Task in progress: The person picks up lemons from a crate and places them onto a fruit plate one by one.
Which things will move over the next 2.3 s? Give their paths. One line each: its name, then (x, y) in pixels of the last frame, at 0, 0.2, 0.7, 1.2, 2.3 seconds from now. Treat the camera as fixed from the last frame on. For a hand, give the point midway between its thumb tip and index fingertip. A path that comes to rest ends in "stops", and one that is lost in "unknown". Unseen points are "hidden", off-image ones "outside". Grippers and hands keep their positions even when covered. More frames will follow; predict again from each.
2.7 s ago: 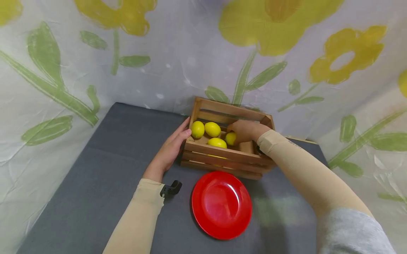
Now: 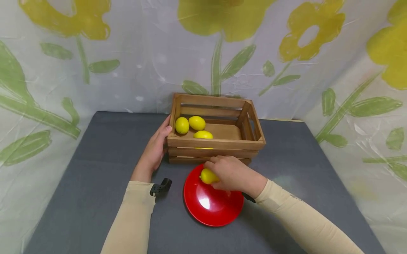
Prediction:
right hand: (206, 177) (206, 177) (205, 171) (201, 142) (190, 120)

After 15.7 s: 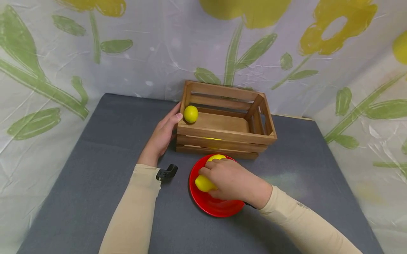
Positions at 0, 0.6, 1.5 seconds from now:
right hand: (202, 184) (200, 185) (206, 158)

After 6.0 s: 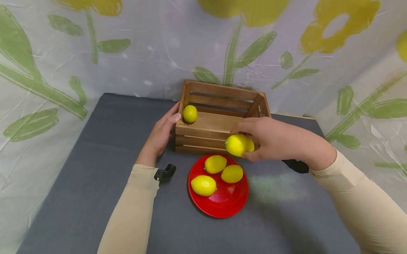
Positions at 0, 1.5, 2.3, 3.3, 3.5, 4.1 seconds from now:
yellow lemon: (239, 145) (219, 199) (215, 199) stops
right hand: (234, 147) (215, 199) (210, 199) (208, 144) (207, 129) (194, 110)

